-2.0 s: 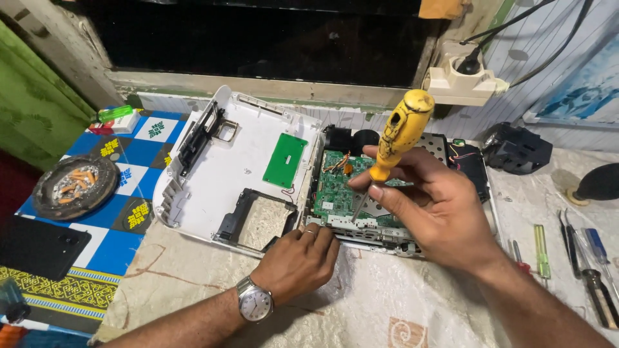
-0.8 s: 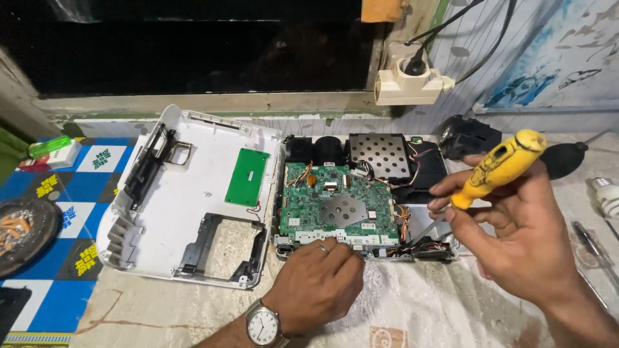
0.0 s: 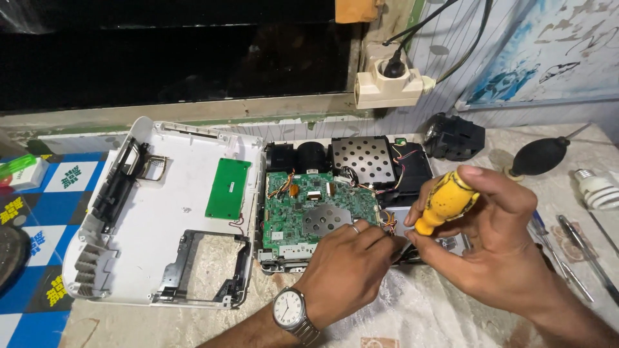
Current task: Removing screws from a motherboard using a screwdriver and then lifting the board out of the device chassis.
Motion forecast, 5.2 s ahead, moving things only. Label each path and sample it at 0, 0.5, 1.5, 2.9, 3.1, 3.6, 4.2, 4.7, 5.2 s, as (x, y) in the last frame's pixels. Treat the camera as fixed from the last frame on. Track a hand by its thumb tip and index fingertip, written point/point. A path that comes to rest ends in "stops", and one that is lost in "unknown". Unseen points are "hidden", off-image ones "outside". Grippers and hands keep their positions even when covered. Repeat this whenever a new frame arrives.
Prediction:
yellow-handled screwdriver: (441, 207) (443, 226) (450, 226) (451, 236) (444, 232) (441, 228) (447, 227) (455, 229) (441, 235)
left hand: (384, 259)/(390, 249) (385, 252)/(393, 256) (385, 252)/(389, 258) (412, 262)/(405, 253) (413, 260)/(404, 251) (412, 259)/(407, 244) (431, 257)/(421, 245) (422, 262)/(420, 255) (429, 269)/(396, 259)
right hand: (413, 238)/(464, 182) (417, 249)/(470, 211) (419, 245)/(478, 212) (459, 267)/(486, 222) (452, 242)/(469, 219) (465, 214)/(448, 194) (455, 240)/(441, 188) (449, 284)/(441, 160) (419, 266)/(407, 251)

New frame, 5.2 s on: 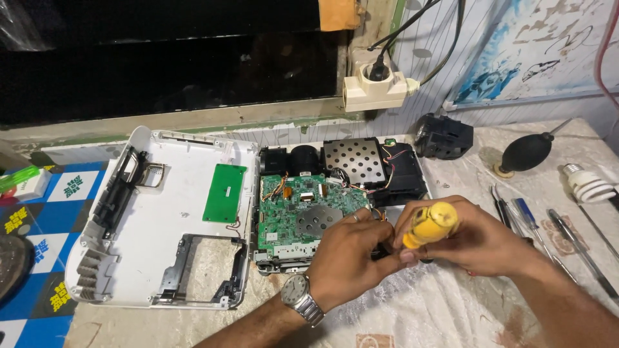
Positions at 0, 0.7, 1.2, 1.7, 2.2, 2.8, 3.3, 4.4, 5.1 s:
yellow-handled screwdriver: (426, 228) (426, 222) (443, 218) (504, 173) (456, 250) outside outside (447, 195) (446, 261)
left hand: (417, 262)/(386, 254) (403, 264)/(390, 252) (406, 263)/(394, 256) (377, 235)/(385, 227) (328, 293)/(322, 289) (374, 270)/(414, 252) (456, 166)/(466, 176) (256, 194)/(260, 183) (262, 172)/(265, 171)
right hand: (406, 260)/(394, 246) (410, 255)/(400, 234) (421, 252)/(408, 238) (443, 210)/(452, 175) (412, 255)/(421, 234) (548, 166)/(581, 164) (574, 158)/(602, 164) (452, 199)/(461, 199) (449, 215)/(440, 210)

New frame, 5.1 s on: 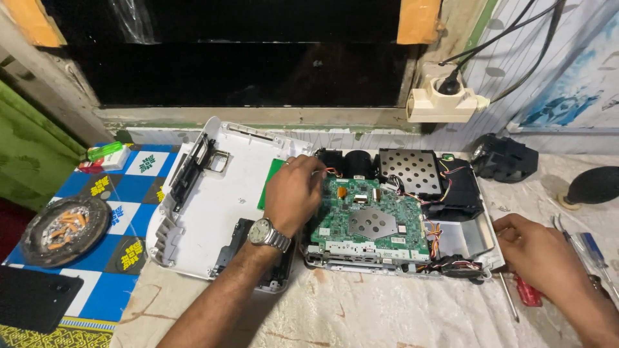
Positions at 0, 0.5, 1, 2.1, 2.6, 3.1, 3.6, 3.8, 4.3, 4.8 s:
left hand: (321, 173)/(323, 172) (318, 175)/(321, 170) (317, 176)/(320, 170) (327, 190)/(316, 166) (329, 188)/(316, 165) (326, 187)/(314, 166) (323, 185)/(311, 168) (327, 186)/(313, 171) (325, 184)/(312, 172) (329, 189)/(305, 172)
right hand: (506, 241)/(495, 235) (420, 222)/(411, 220) (422, 195)/(417, 191) (411, 207)/(422, 196) (413, 207)/(423, 195) (419, 212)/(422, 193) (414, 203)/(420, 185) (414, 207)/(420, 187) (416, 205)/(421, 182) (404, 217)/(420, 183)

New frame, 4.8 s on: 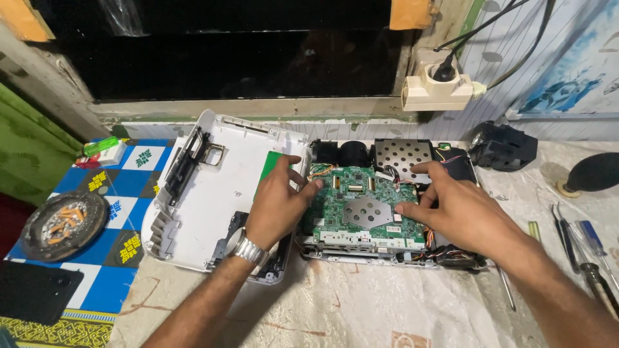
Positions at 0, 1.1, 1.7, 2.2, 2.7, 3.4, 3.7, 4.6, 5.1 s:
green motherboard with metal port bracket: (364, 207) (364, 207) (363, 206) (350, 203) (341, 210) (356, 177) (342, 158) (336, 160) (331, 156)
left hand: (321, 181)/(298, 164) (324, 259)/(305, 205) (324, 257)/(300, 206) (306, 237)/(281, 191) (295, 220)/(293, 201) (294, 195)/(288, 173) (290, 180)/(290, 161) (290, 188)/(278, 168) (287, 187)/(270, 168)
right hand: (397, 207)/(415, 173) (349, 260)/(336, 221) (343, 258)/(338, 218) (334, 255)/(329, 217) (355, 250)/(344, 208) (432, 164)/(416, 152) (425, 169)/(400, 182) (393, 191)/(385, 194) (399, 193)/(398, 181)

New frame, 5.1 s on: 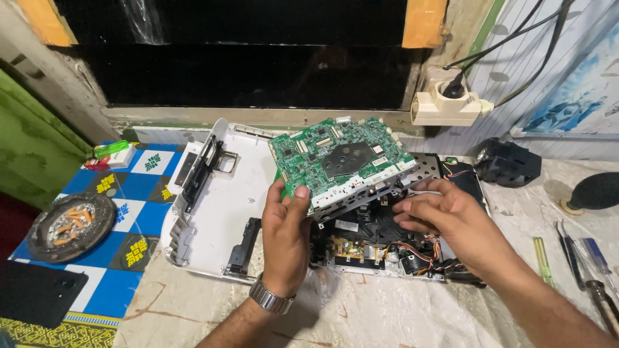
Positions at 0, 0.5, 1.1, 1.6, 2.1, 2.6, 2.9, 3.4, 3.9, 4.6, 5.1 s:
green motherboard with metal port bracket: (343, 164) (352, 163) (356, 167) (327, 153) (327, 155) (331, 155) (326, 157) (328, 156) (326, 156) (328, 155) (347, 169)
left hand: (301, 193)/(282, 175) (323, 199)/(307, 181) (334, 204)/(314, 183) (299, 196)/(290, 182) (299, 194)/(290, 179) (306, 193)/(290, 175) (298, 195)/(288, 180) (298, 196)/(289, 182) (297, 194)/(289, 181) (305, 192)/(288, 175) (316, 203)/(295, 178)
right hand: (409, 203)/(408, 192) (348, 228)/(341, 237) (351, 227)/(343, 232) (380, 225)/(378, 217) (374, 232)/(376, 232) (373, 225)/(381, 231) (391, 229)/(389, 230) (377, 224)/(374, 221) (375, 230)/(379, 230) (366, 248)/(384, 227) (488, 200)/(508, 212)

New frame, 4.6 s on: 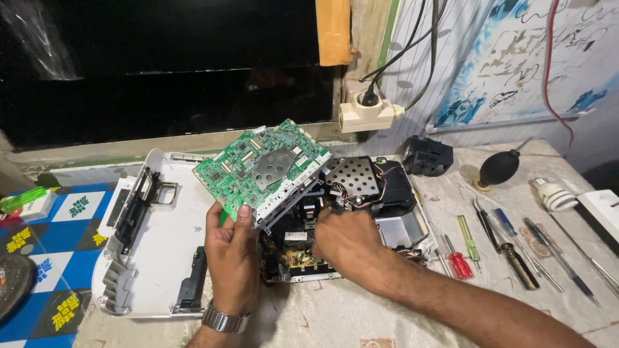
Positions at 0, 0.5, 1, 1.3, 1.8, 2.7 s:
green motherboard with metal port bracket: (263, 171) (284, 181) (305, 190) (311, 193) (315, 192) (321, 197)
left hand: (244, 210)/(228, 197) (257, 219)/(236, 198) (269, 224)/(253, 201) (274, 226)/(257, 201) (275, 228)/(258, 201) (280, 235)/(280, 243)
right hand: (315, 254)/(330, 231) (413, 191)/(430, 198) (428, 191)/(435, 196) (429, 185)/(427, 190) (390, 190)/(382, 189) (378, 193)/(373, 198)

